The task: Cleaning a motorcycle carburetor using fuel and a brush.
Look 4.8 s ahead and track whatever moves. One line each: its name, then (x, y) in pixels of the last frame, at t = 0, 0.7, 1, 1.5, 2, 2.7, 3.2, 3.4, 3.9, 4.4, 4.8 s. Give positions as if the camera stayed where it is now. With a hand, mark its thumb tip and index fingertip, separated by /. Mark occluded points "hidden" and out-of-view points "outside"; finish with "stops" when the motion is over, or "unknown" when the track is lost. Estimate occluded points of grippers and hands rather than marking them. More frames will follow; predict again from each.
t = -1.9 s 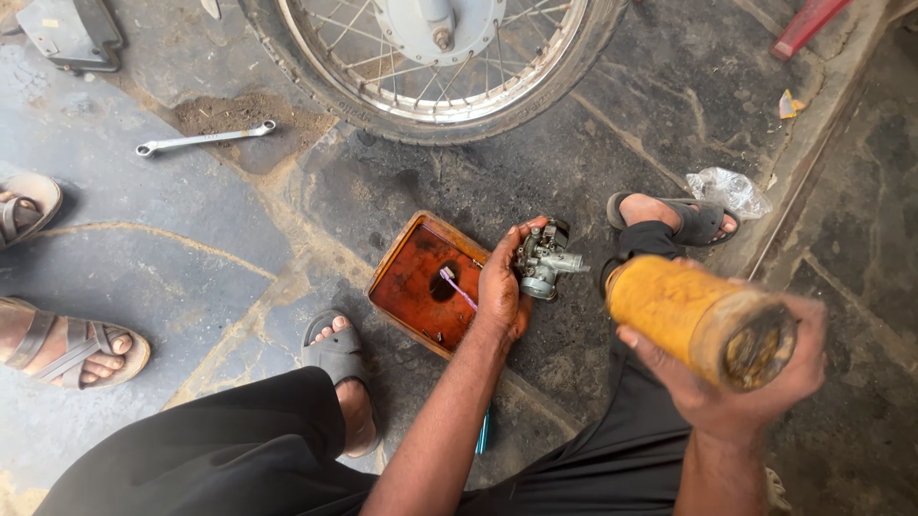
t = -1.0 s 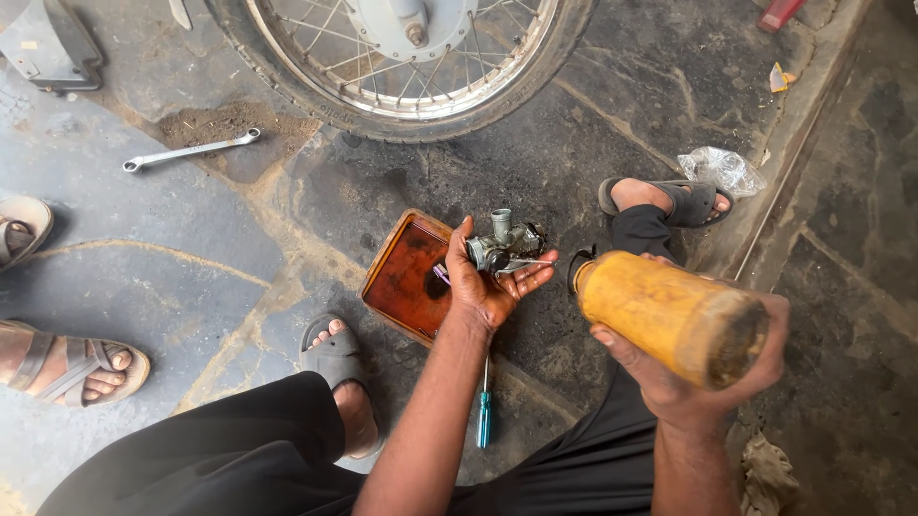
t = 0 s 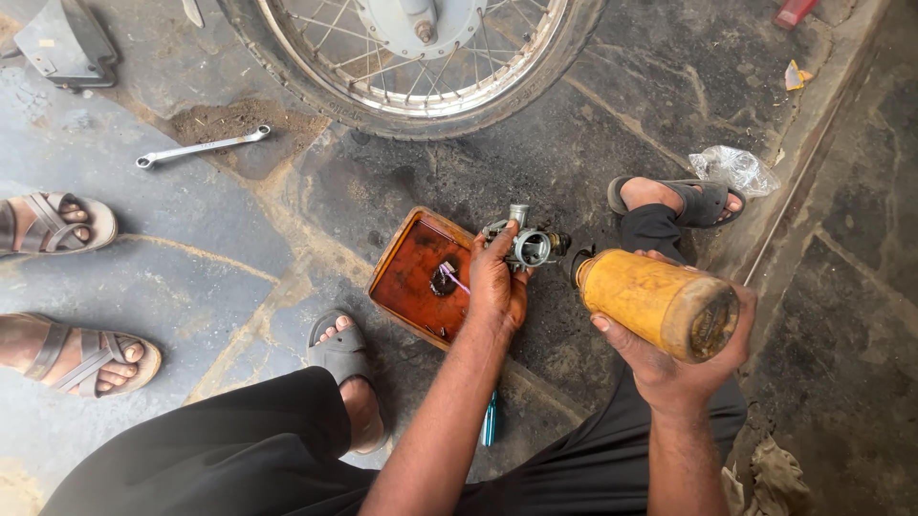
yellow squeeze bottle: (654, 301) (635, 279) (633, 271) (636, 267) (644, 274) (628, 278) (653, 277) (657, 280) (636, 280) (640, 298) (636, 298)
left hand: (508, 224)/(502, 224) (526, 226)/(504, 216) (528, 226)/(500, 213) (531, 223)/(500, 209) (522, 223)/(501, 211) (515, 223)/(491, 218) (500, 221)/(521, 220) (498, 224)/(522, 220) (502, 221)/(525, 223) (502, 220)/(495, 208) (485, 212)/(495, 214)
right hand: (603, 316)/(690, 278) (593, 298)/(670, 253) (592, 291)/(663, 235) (594, 290)/(657, 241) (601, 292)/(665, 248) (594, 296)/(652, 253) (604, 292)/(701, 263) (613, 296)/(739, 276) (590, 294)/(691, 264) (594, 313)/(685, 268) (586, 314)/(673, 272)

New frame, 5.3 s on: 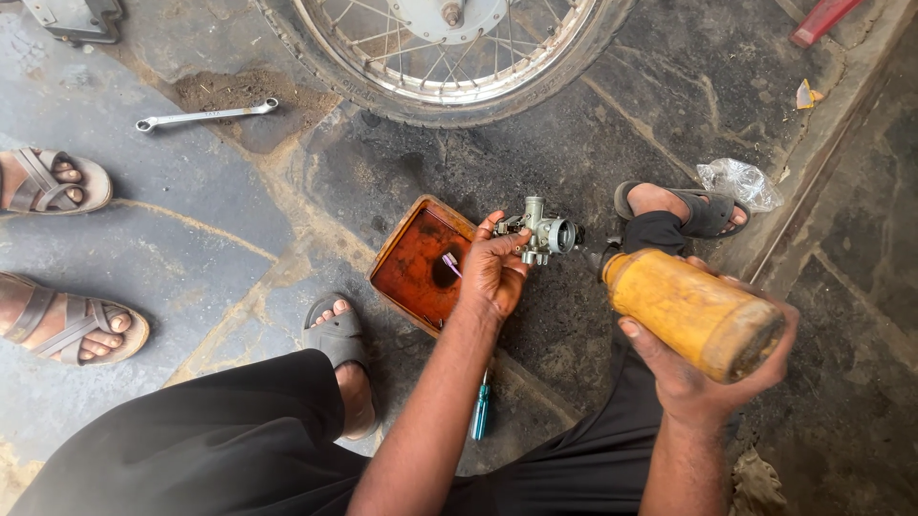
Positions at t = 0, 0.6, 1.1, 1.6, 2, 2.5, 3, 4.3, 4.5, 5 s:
metal carburetor: (542, 234) (524, 230) (535, 226) (543, 230) (546, 227) (524, 210) (548, 219) (543, 224) (542, 222) (551, 229)
yellow squeeze bottle: (690, 311) (705, 316) (694, 313) (705, 317) (704, 324) (706, 319) (713, 303) (696, 289) (697, 288) (722, 320)
left hand: (521, 231)/(504, 211) (493, 207)/(526, 209) (502, 212)/(522, 212) (512, 243)/(526, 196) (523, 250)/(524, 194) (553, 236)/(511, 165) (518, 201)/(532, 194) (510, 206)/(528, 197) (508, 204)/(527, 197) (519, 230)/(540, 190)
right hand: (638, 322)/(736, 293) (647, 322)/(777, 293) (634, 320)/(759, 300) (650, 325)/(763, 289) (653, 332)/(766, 307) (656, 326)/(753, 299) (675, 315)/(750, 283) (664, 302)/(755, 267) (662, 298)/(746, 261) (676, 325)/(809, 292)

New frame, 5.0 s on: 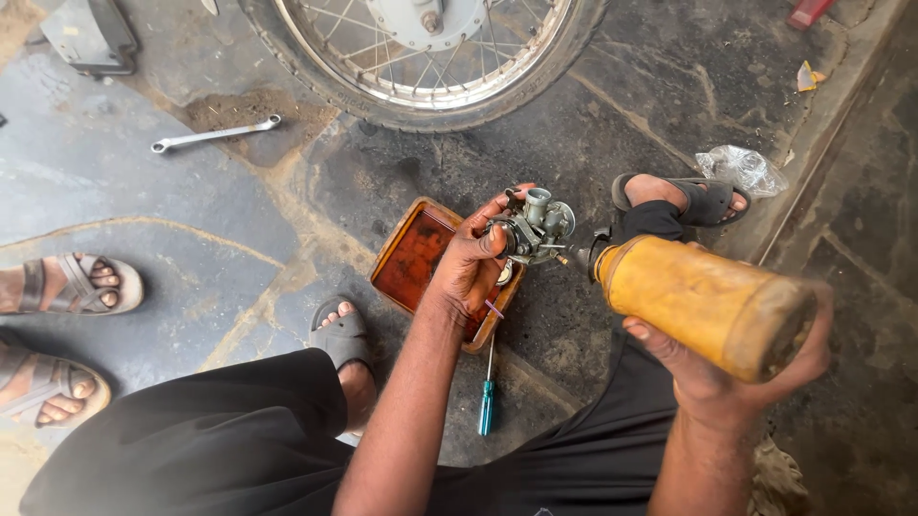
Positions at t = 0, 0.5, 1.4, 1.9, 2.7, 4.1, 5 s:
metal carburetor: (535, 226) (526, 237) (505, 212) (533, 220) (534, 224) (525, 224) (522, 223)
yellow squeeze bottle: (700, 304) (700, 300) (690, 302) (655, 259) (639, 233) (625, 219) (631, 217)
left hand: (501, 229)/(523, 189) (553, 296)/(530, 209) (461, 189)/(507, 206) (485, 195)/(536, 215) (487, 202)/(537, 219) (480, 204)/(531, 220) (476, 205)/(531, 220)
right hand: (654, 312)/(786, 270) (648, 317)/(750, 273) (635, 311)/(769, 284) (614, 277)/(706, 241) (603, 266)/(668, 193) (595, 251)/(652, 180) (604, 252)/(651, 181)

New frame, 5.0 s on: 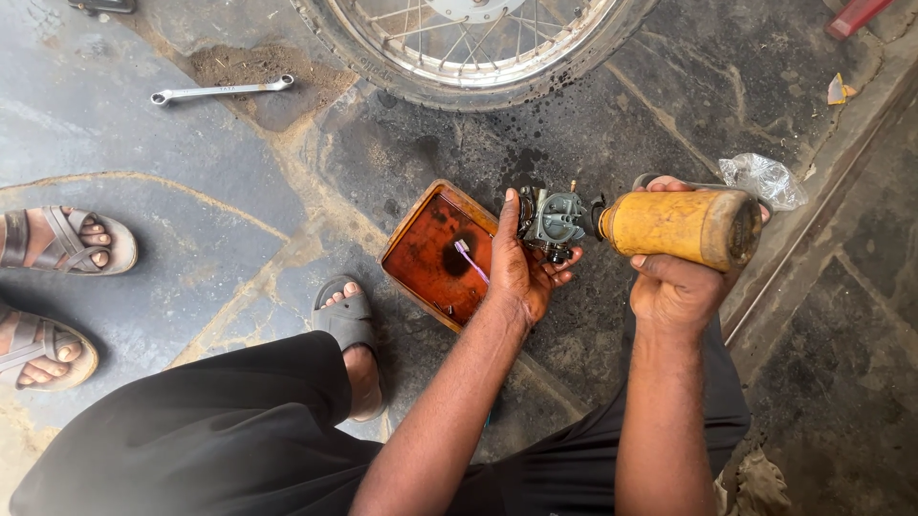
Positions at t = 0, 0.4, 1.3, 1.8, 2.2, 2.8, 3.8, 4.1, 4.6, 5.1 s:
metal carburetor: (552, 219) (549, 223) (557, 220) (556, 222) (559, 220) (569, 230) (592, 242) (588, 239) (543, 203) (504, 223)
yellow squeeze bottle: (677, 226) (674, 220) (658, 200) (676, 217) (758, 292) outside outside (915, 353) outside (849, 328)
left hand: (508, 195)/(561, 216) (505, 196)/(555, 217) (516, 192)/(560, 214) (523, 193)/(554, 214) (539, 185)/(549, 216) (578, 234)/(541, 228) (560, 287)/(568, 217) (557, 284)/(564, 218) (559, 219)/(507, 147) (501, 179)/(504, 206)
right hand: (643, 260)/(704, 191) (642, 253)/(714, 185) (616, 222)/(676, 177) (645, 233)/(710, 191) (693, 285)/(771, 255) (731, 331)/(807, 295) (779, 344)/(850, 297) (767, 340)/(842, 292) (740, 329)/(828, 283) (676, 302)/(761, 274)

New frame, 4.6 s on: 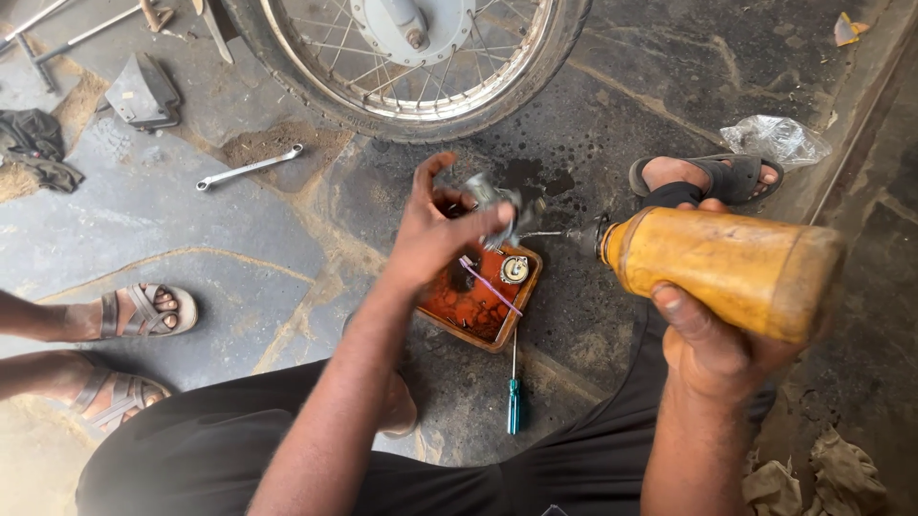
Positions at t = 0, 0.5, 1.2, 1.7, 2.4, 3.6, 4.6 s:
metal carburetor: (492, 209) (477, 235) (497, 194) (470, 246) (453, 279) (412, 272) (405, 273)
yellow squeeze bottle: (717, 267) (647, 264) (596, 293) (598, 299) (601, 308) stops
clear plastic bag: (775, 139) (775, 139) (775, 139) (775, 139) (775, 139) hidden outside
left hand: (499, 221)/(455, 167) (456, 196)/(480, 219) (530, 248)/(476, 159) (414, 219)/(373, 136) (468, 282)/(430, 253) (430, 292)/(400, 242) (419, 299)/(390, 236)
right hand: (666, 291)/(752, 226) (607, 276)/(689, 232) (582, 282)/(599, 283) (568, 317)/(587, 302) (665, 202)/(681, 195) unknown

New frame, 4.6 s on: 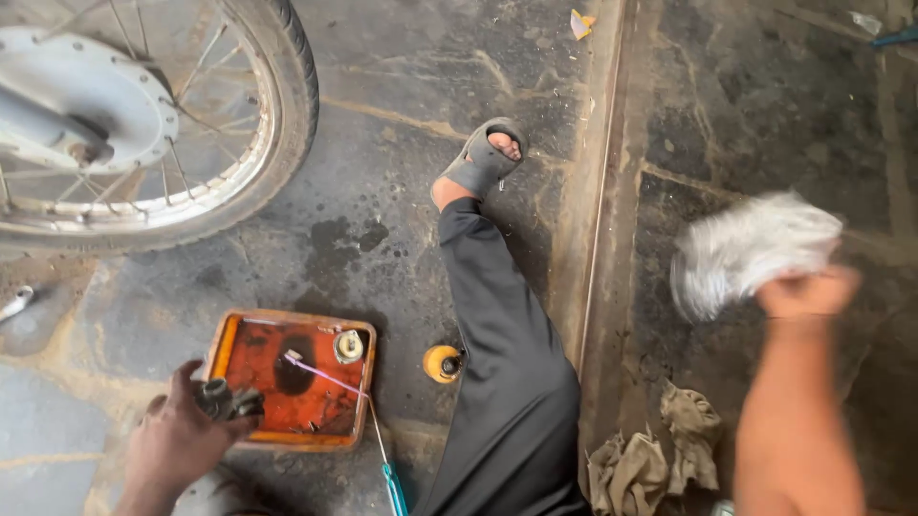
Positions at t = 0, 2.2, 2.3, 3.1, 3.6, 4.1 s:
metal carburetor: (227, 401) hidden (411, 193) (750, 398) (736, 422) (718, 407)
clear plastic bag: (753, 251) (717, 375) (711, 368) (764, 358) (773, 365) (769, 366)
right hand: (743, 262)/(744, 258) (637, 424)/(656, 413) (644, 417)/(666, 408) (670, 437)/(695, 437) (680, 440)/(716, 442) (681, 436)/(720, 440)

